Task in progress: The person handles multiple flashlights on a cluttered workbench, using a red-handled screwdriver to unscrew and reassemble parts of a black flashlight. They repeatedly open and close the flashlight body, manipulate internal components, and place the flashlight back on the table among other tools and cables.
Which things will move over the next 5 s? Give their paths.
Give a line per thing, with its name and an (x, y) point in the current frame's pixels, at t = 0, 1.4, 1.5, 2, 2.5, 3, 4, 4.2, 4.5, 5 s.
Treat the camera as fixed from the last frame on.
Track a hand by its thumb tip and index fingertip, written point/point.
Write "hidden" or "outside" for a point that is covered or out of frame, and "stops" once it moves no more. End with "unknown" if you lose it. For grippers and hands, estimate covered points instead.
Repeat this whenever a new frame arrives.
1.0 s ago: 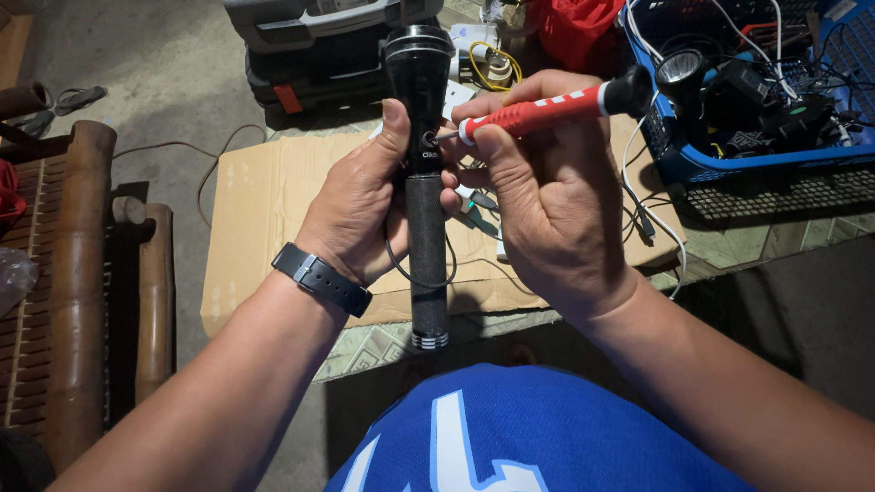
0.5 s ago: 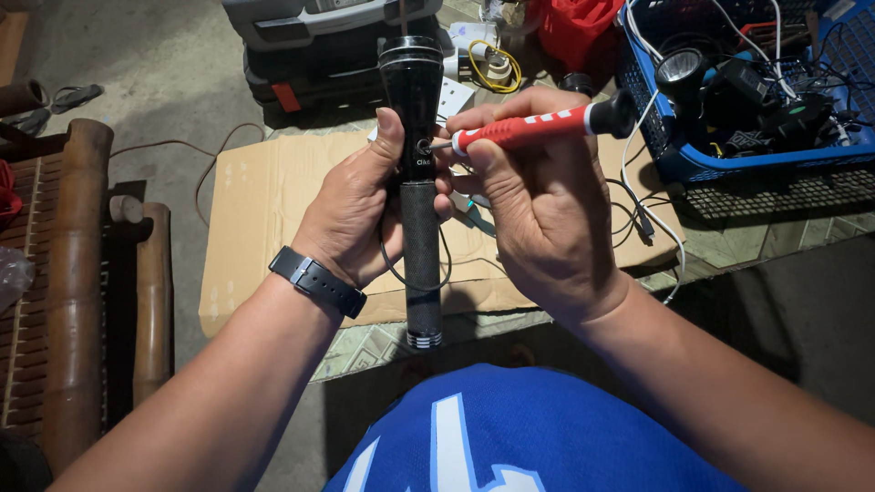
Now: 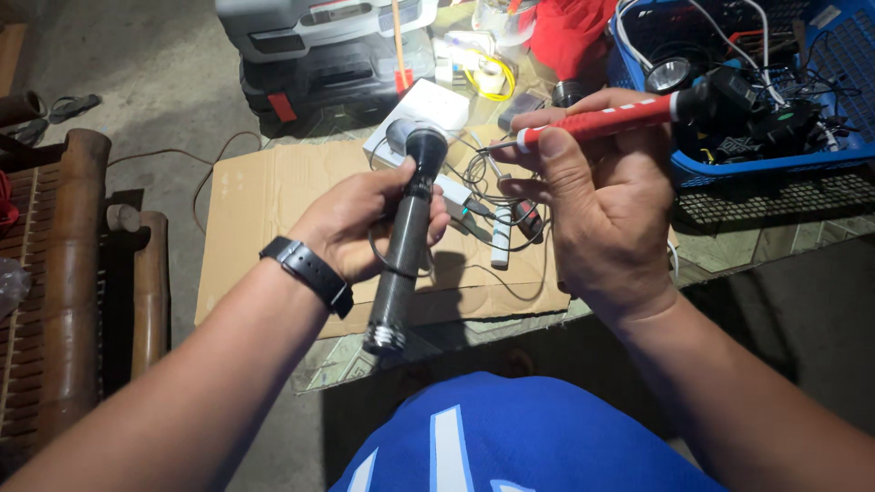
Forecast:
black flashlight with silver rings: (409, 235) (433, 188) (443, 188) (471, 221) (464, 198) (427, 189) (426, 182) (424, 185) (410, 190) (413, 188)
red-handled screwdriver: (606, 122) (624, 207) stops
black charging cable: (432, 260) (480, 224) (486, 220) (453, 277) (501, 246) (502, 217) (511, 220) (515, 220) stops
left hand: (407, 159)/(431, 188) (425, 108)/(431, 132) (443, 108)/(449, 130) (457, 147)/(463, 179) (446, 119)/(450, 146) (399, 110)/(433, 142) (400, 106)/(456, 130) (396, 101)/(451, 136) (393, 99)/(453, 129) (404, 99)/(468, 126)
right hand: (552, 133)/(567, 99) (570, 183)/(599, 178) (506, 186)/(520, 167) (462, 179)/(468, 189) (476, 136)/(475, 163) (486, 124)/(477, 137) (499, 132)/(485, 133) (506, 132)/(493, 132) (510, 129)/(496, 129) (498, 138)/(501, 115)

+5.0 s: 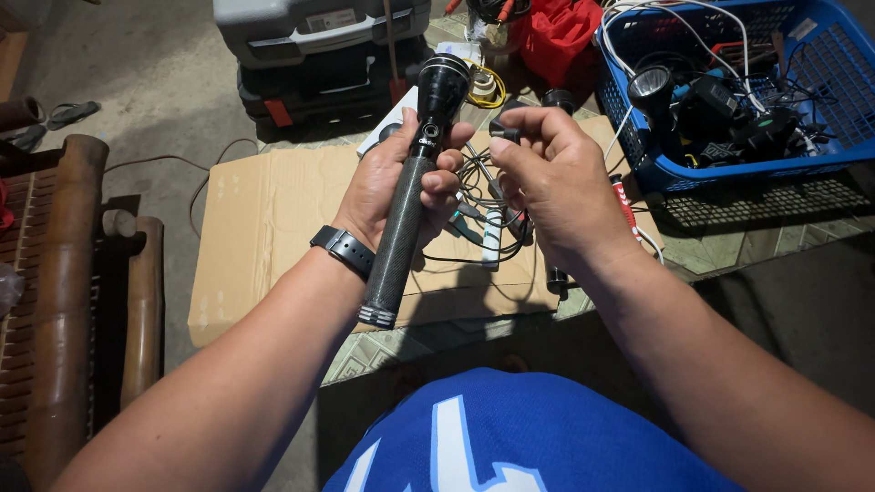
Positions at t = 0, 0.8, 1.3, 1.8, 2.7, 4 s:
black flashlight with silver rings: (412, 191) (443, 204) (446, 196) (447, 195) (425, 223) (438, 218)
black charging cable: (517, 225) (501, 251) (496, 249) (494, 250) (457, 246) (445, 246)
left hand: (403, 104)/(466, 131) (416, 120)/(451, 140) (420, 112)/(453, 139) (421, 110)/(459, 139) (436, 147)/(454, 175) (432, 149)/(454, 170)
right hand: (495, 142)/(498, 121) (466, 162)/(452, 148) (466, 158)/(455, 142) (461, 165)/(461, 154) (441, 195)/(442, 202) (542, 180)/(539, 176)

